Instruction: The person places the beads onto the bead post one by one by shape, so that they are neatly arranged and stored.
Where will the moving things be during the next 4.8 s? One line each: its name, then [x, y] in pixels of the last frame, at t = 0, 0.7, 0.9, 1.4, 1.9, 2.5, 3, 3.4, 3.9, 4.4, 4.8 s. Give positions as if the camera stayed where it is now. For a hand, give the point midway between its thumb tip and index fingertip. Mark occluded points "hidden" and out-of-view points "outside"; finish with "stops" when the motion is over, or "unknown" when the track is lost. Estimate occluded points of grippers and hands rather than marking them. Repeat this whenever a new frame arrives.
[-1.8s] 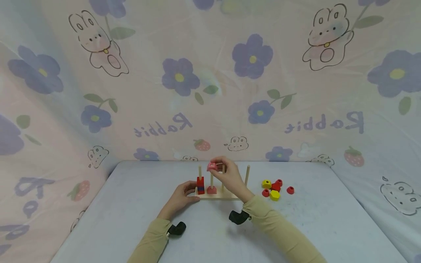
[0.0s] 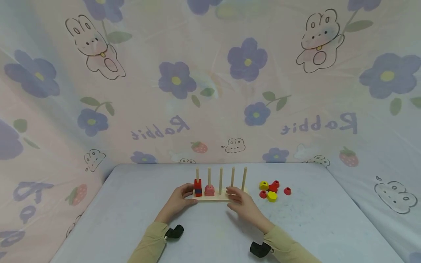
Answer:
yellow wooden bead: [272, 197] [272, 197] [272, 197] [272, 196] [274, 198] [275, 200] [275, 189] [268, 173] [247, 161] [229, 159] [219, 164]
right hand: [229, 198] [262, 192] [269, 191] [274, 196] [275, 198] [275, 202] [275, 190] [268, 174] [246, 161] [227, 160] [219, 164]

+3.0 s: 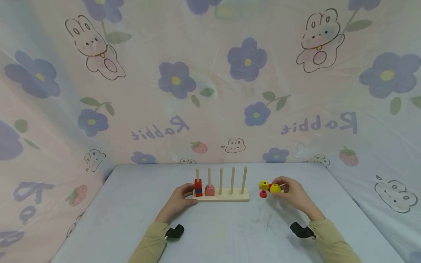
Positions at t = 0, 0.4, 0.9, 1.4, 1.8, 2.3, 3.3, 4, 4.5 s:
yellow wooden bead: [275, 189] [268, 173] [248, 161] [229, 159] [219, 164] [221, 165] [221, 189] stops
right hand: [275, 190] [268, 174] [246, 161] [228, 160] [219, 164] [222, 166] [225, 189] [233, 192] [254, 195]

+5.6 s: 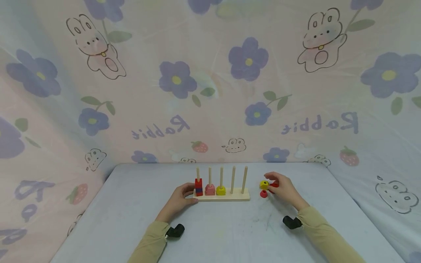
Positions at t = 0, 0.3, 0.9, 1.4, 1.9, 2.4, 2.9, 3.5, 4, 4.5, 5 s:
yellow wooden bead: [264, 185] [264, 185] [264, 184] [261, 168] [241, 159] [222, 165] [221, 169] [221, 185] stops
right hand: [269, 182] [268, 184] [267, 183] [264, 167] [244, 160] [224, 166] [224, 166] [226, 181] [235, 182] [258, 184] [274, 185]

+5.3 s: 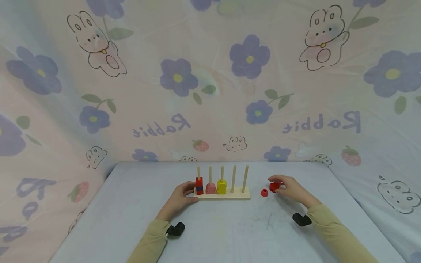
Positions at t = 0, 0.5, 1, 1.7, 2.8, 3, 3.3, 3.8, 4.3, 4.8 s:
large red wooden bead: [274, 187] [274, 187] [275, 189] [274, 192] [260, 159] [250, 158] [234, 160] [223, 163] [222, 168] [222, 178]
right hand: [275, 186] [274, 189] [275, 191] [274, 195] [261, 160] [251, 158] [235, 161] [223, 165] [225, 168] [226, 175]

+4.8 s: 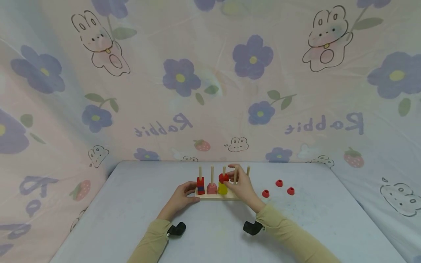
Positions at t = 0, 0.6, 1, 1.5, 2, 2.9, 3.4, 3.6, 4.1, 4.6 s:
small red dome bead: [266, 194] [266, 194] [266, 194] [266, 194] [266, 194] [266, 193] [268, 181] [269, 173] [255, 162] [239, 165]
right hand: [227, 175] [239, 181] [252, 186] [267, 186] [270, 192] [267, 194] [270, 184] [270, 175] [257, 164] [241, 166]

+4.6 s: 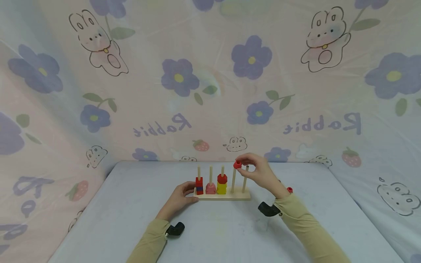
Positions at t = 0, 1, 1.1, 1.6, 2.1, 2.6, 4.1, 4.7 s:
small red dome bead: [237, 165] [233, 186] [233, 188] stops
small red dome bead: [290, 190] [290, 190] [290, 190] [290, 190] [290, 190] [290, 190] [290, 190] [281, 170]
right hand: [239, 166] [236, 183] [236, 187] [236, 190] [249, 187] [280, 182] [292, 191] [284, 171]

